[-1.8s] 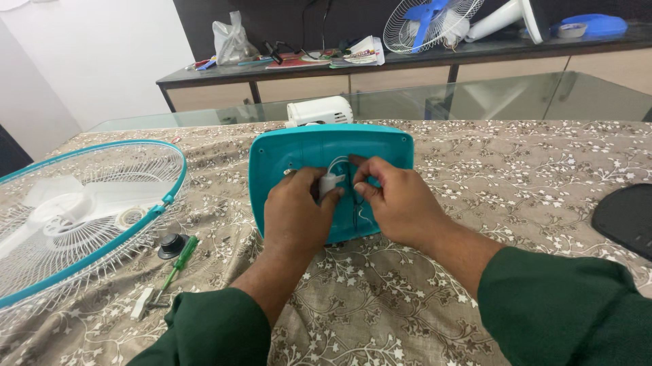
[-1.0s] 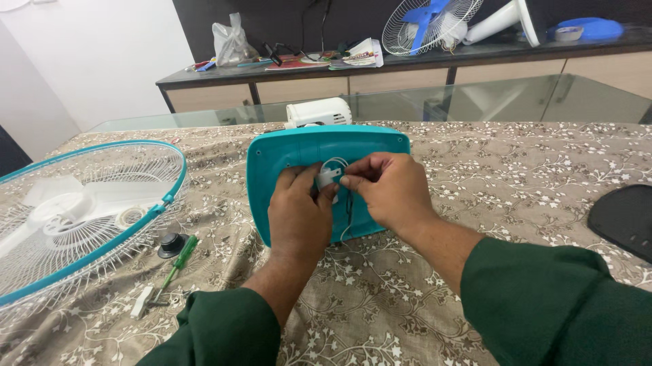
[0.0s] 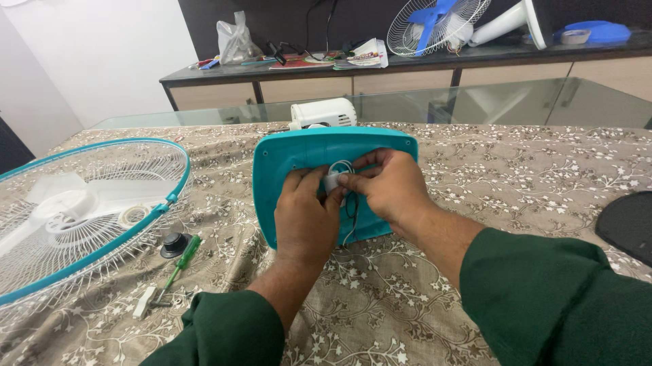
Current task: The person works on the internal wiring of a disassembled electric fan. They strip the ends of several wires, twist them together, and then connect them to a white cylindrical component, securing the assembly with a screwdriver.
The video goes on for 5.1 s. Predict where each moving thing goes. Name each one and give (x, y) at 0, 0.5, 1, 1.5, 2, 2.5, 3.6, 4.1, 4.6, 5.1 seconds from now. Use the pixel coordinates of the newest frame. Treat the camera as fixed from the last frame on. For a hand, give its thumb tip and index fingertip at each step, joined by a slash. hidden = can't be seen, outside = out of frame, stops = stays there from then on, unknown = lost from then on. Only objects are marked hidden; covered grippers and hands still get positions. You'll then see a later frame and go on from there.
green-handled screwdriver: (183, 261) (183, 261) (183, 261) (183, 261) (183, 261) (183, 261) (181, 262) (175, 254) (361, 281) (389, 281)
left hand: (341, 187)/(327, 167) (342, 187)/(328, 168) (344, 191)/(331, 170) (344, 191)/(331, 168) (344, 192)/(334, 168) (346, 190)/(333, 167) (184, 269)/(166, 256) (165, 273)/(164, 261) (342, 289)/(343, 280) (326, 188)/(307, 134)

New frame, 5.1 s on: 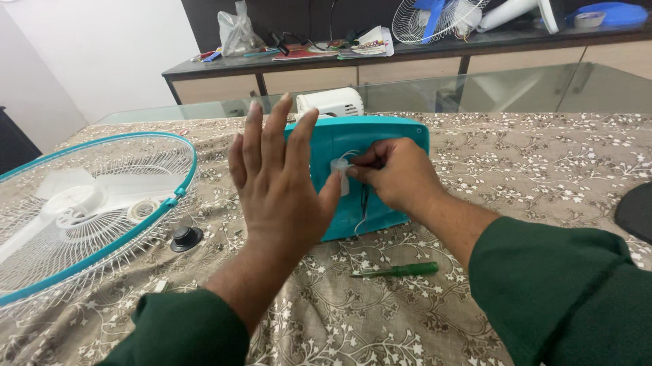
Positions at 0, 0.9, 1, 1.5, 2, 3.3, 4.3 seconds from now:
green-handled screwdriver: (397, 270) (397, 270) (397, 270) (397, 270) (397, 270) (399, 184) (385, 190)
left hand: (332, 176)/(312, 120) (342, 171)/(325, 115) stops
right hand: (351, 173)/(357, 167) (353, 168)/(348, 163) (354, 169)/(348, 162) (357, 167)/(350, 163) (359, 166)/(351, 160) (407, 194)/(403, 182) (373, 187)/(385, 188)

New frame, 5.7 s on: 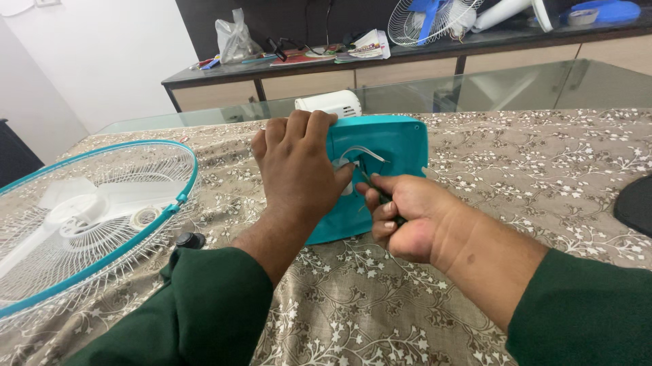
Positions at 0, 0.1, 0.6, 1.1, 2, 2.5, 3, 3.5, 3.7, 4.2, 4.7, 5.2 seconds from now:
green-handled screwdriver: (382, 195) (382, 194) (382, 194) (381, 192) (380, 191) (421, 204) (524, 228) (526, 245) (523, 246) (522, 243) (523, 238) (538, 251)
left hand: (348, 168)/(332, 120) (347, 168)/(331, 121) (347, 169)/(331, 120) (346, 169)/(329, 120) (345, 168)/(330, 121) (340, 177)/(325, 116) (377, 240)/(366, 230) (348, 286)/(335, 274) (282, 292)/(272, 288) (171, 319)/(157, 308) (241, 279)/(224, 253) (403, 298)/(400, 276)
right hand: (375, 177)/(365, 186) (376, 177)/(370, 181) (375, 178)/(368, 184) (369, 175)/(368, 186) (365, 172)/(365, 178) (402, 180)/(399, 198) (513, 234)/(501, 221) (502, 252)/(509, 247) (497, 252)/(509, 249) (509, 256)/(516, 246) (507, 243)/(516, 225) (626, 265)/(646, 245)

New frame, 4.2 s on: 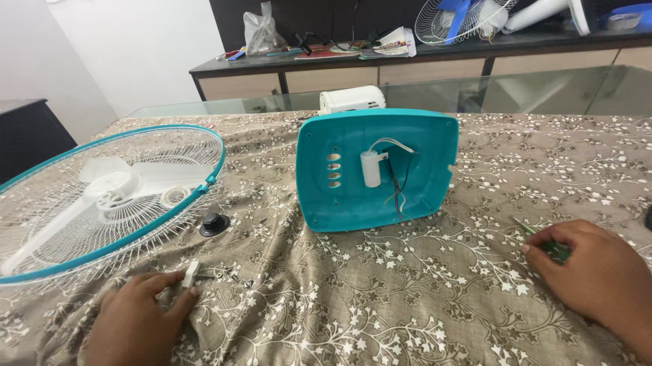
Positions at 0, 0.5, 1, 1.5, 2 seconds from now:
green-handled screwdriver: (546, 243) (548, 238) (563, 251) (563, 251) hidden
black switch block with white buttons: outside outside outside outside (536, 235)
left hand: (197, 293)/(183, 281) (266, 259)/(250, 233) (424, 287)/(421, 267) (407, 286)/(405, 269) (401, 270)/(389, 245)
right hand: (530, 257)/(537, 248) (528, 243)/(539, 227) outside outside (514, 263)/(514, 246)

